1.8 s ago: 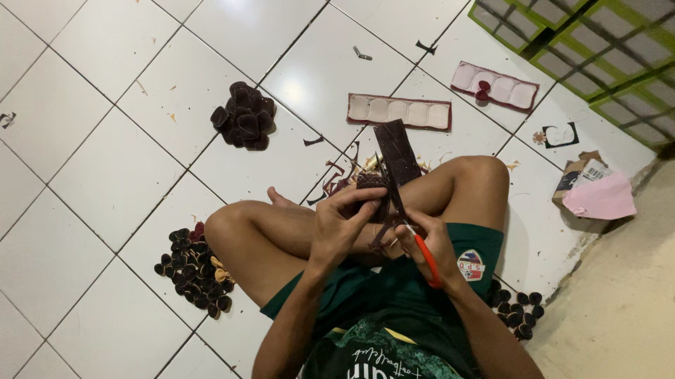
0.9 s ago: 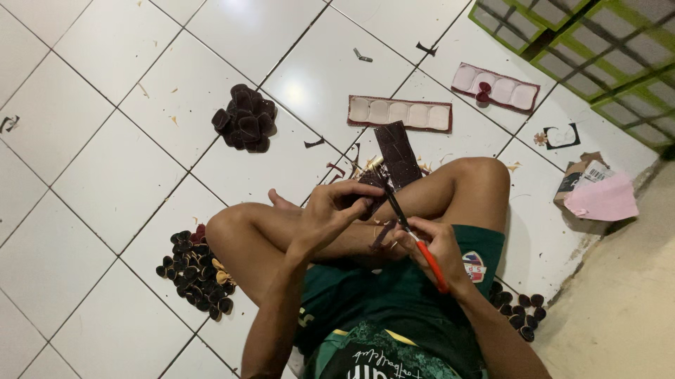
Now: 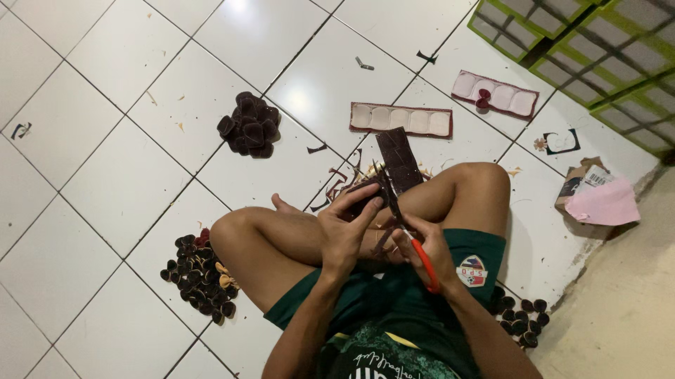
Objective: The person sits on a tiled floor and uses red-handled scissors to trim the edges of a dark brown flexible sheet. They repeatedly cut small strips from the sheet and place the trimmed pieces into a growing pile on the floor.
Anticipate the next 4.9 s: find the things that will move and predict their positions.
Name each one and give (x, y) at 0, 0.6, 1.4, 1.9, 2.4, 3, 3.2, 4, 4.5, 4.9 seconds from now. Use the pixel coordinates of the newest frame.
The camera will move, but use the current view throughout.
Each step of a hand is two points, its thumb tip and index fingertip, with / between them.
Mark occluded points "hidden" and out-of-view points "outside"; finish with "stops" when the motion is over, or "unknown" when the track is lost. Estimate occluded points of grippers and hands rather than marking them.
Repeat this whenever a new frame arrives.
left hand: (380, 202)/(377, 185) (376, 199)/(376, 183) (367, 191)/(360, 172) (372, 188)/(367, 169) (371, 186)/(363, 171) (374, 193)/(368, 176) (376, 193)/(369, 176) (378, 197)/(367, 172) (376, 196)/(360, 163) (369, 194)/(357, 162)

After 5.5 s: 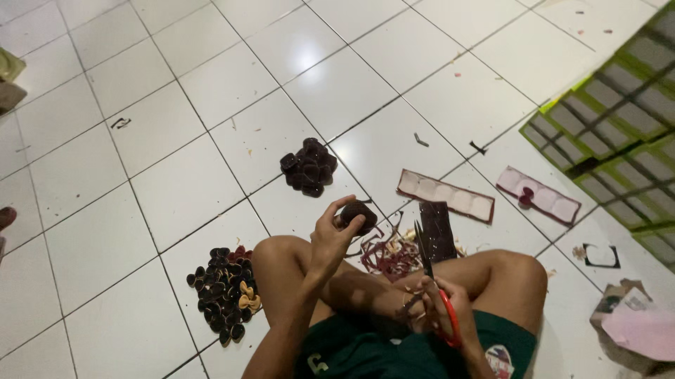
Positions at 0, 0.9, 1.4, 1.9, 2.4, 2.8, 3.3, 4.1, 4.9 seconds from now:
red-handled scissors: (435, 284) (437, 285) (458, 264) (452, 264) (458, 262) (456, 265) (474, 267) (451, 289) (424, 301)
dark brown flexible sheet: (437, 231) (437, 231) (437, 231) (440, 225) (437, 229) (438, 252) (431, 249) (417, 223) (414, 231)
left hand: (363, 217)/(355, 199) (382, 220)/(377, 207) (432, 230)/(423, 203) (444, 250)/(442, 215) (436, 237)/(432, 224) (415, 247)/(418, 237) (412, 261)/(409, 247) (392, 235)/(395, 221) (399, 246)/(397, 228)
right hand: (427, 279)/(416, 291) (436, 253)/(426, 268) (448, 248)/(438, 259) (440, 249)/(430, 260) (449, 246)/(437, 257) (444, 249)/(438, 256) (454, 255)/(448, 260) (443, 286)/(444, 270) (417, 300)/(401, 295)

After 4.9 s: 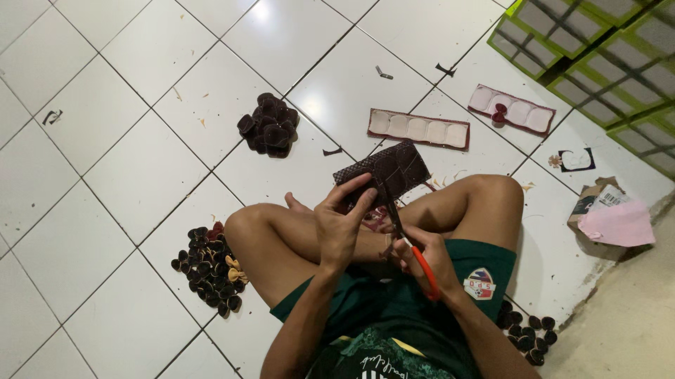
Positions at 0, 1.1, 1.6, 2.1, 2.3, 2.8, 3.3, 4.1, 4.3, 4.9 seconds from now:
red-handled scissors: (407, 241) (415, 238) (415, 238) (420, 238) (423, 240) (422, 243) (411, 237) (416, 240) (417, 241) (409, 242)
dark brown flexible sheet: (382, 175) (399, 183) (396, 176) stops
small dark brown piece: hidden hidden (373, 200) (380, 205) (381, 206) (373, 203) (368, 182) (368, 195) stops
left hand: (373, 193)/(369, 175) (392, 206)/(388, 186) (379, 204)/(384, 191) (386, 211)/(392, 196) (385, 210)/(393, 196) (373, 208)/(387, 197) (383, 194)/(377, 178) (388, 203)/(384, 185) (387, 204)/(384, 186) (380, 194)/(375, 179)
right hand: (399, 243)/(386, 240) (407, 233)/(404, 256) (405, 241)/(397, 225) (409, 238)/(398, 238) (415, 240)/(400, 240) (405, 243)/(404, 247) (402, 235)/(386, 225) (404, 236)/(394, 237) (405, 236)/(394, 241) (397, 237)/(389, 240)

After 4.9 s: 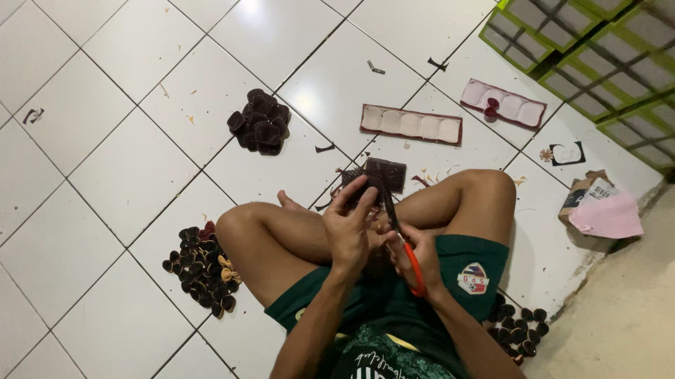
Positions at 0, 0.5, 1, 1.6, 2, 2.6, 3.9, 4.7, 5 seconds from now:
red-handled scissors: (403, 239) (409, 232) (411, 234) (415, 240) (419, 241) (415, 234) (417, 236) (420, 243) (416, 245)
small dark brown piece: (362, 187) (370, 193) (369, 187) (368, 181) (368, 181) (376, 193) (376, 202) (368, 201) (365, 198)
left hand: (373, 192)/(368, 176) (384, 202)/(378, 185) (380, 201)/(375, 181) (375, 197)/(375, 179) (376, 197)/(377, 178) (382, 200)/(383, 180) (380, 204)/(387, 191) (371, 207)/(386, 195) (364, 204)/(378, 193)
right hand: (391, 234)/(383, 237) (401, 228)/(389, 231) (401, 231)/(383, 226) (402, 236)/(391, 241) (404, 237)/(395, 251) (407, 234)/(389, 229) (408, 238)/(394, 223) (402, 239)/(395, 238) (397, 242)/(396, 245)

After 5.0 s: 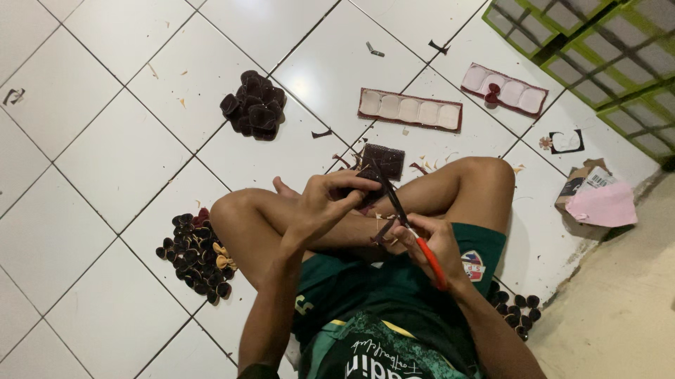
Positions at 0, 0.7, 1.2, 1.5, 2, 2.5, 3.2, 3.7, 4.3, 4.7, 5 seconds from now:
red-handled scissors: (413, 233) (406, 226) (411, 229) (408, 228) (409, 225) (409, 226) (414, 229) (415, 229) (431, 211) (426, 200) (432, 207)
small dark brown piece: (363, 185) (364, 187) (364, 187) (365, 185) (370, 192) (369, 193) (364, 187) (363, 179) (258, 100) hidden hidden
left hand: (362, 191)/(376, 180) (379, 193)/(375, 174) (379, 193)/(379, 176) (376, 189)/(375, 172) (382, 198)/(380, 180) (381, 198)/(382, 182) (377, 195)/(349, 149) (373, 190)/(363, 153) (267, 109)/(233, 84) (331, 142)/(318, 125) (381, 155)/(361, 132)
right hand: (395, 230)/(393, 233) (394, 224)/(378, 213) (396, 226)/(389, 227) (391, 223)/(389, 229) (397, 227)/(385, 214) (397, 228)/(387, 216) (397, 225)/(389, 221) (398, 227)/(393, 227) (428, 205)/(417, 218) (420, 199)/(412, 206) (417, 211)/(419, 211)

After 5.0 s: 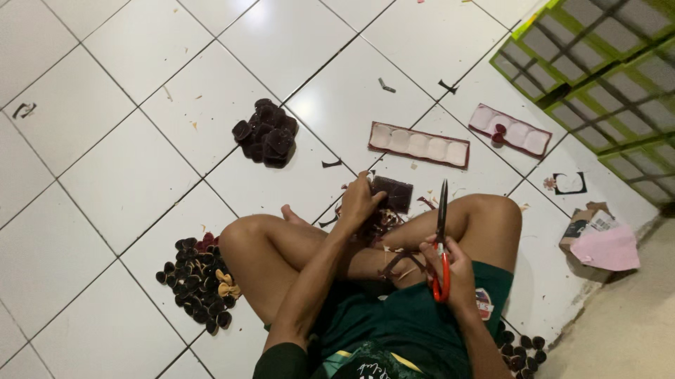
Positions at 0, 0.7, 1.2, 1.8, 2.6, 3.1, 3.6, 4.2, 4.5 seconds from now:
red-handled scissors: (440, 242) (409, 255) (415, 259) (424, 260) (430, 256) (431, 259) (433, 264) (426, 264) (421, 262)
dark brown flexible sheet: (391, 194) (383, 174) (394, 194) (408, 208) (395, 216) (398, 225) (394, 220) (391, 213) (382, 207)
left hand: (389, 186)/(370, 163) (370, 191)/(368, 172) (382, 210)/(379, 188) (399, 227)/(396, 205) (393, 221)/(399, 204) (402, 231)/(408, 216) (392, 230)/(403, 217) (384, 217)/(390, 203) (390, 211)/(386, 194)
right hand: (424, 246)/(426, 244) (401, 256)/(388, 248) (405, 258)/(394, 256) (415, 255)/(401, 259) (424, 254)/(406, 245) (421, 262)/(407, 248) (419, 265)/(409, 258) (409, 260)/(407, 262) (409, 259)/(397, 250)

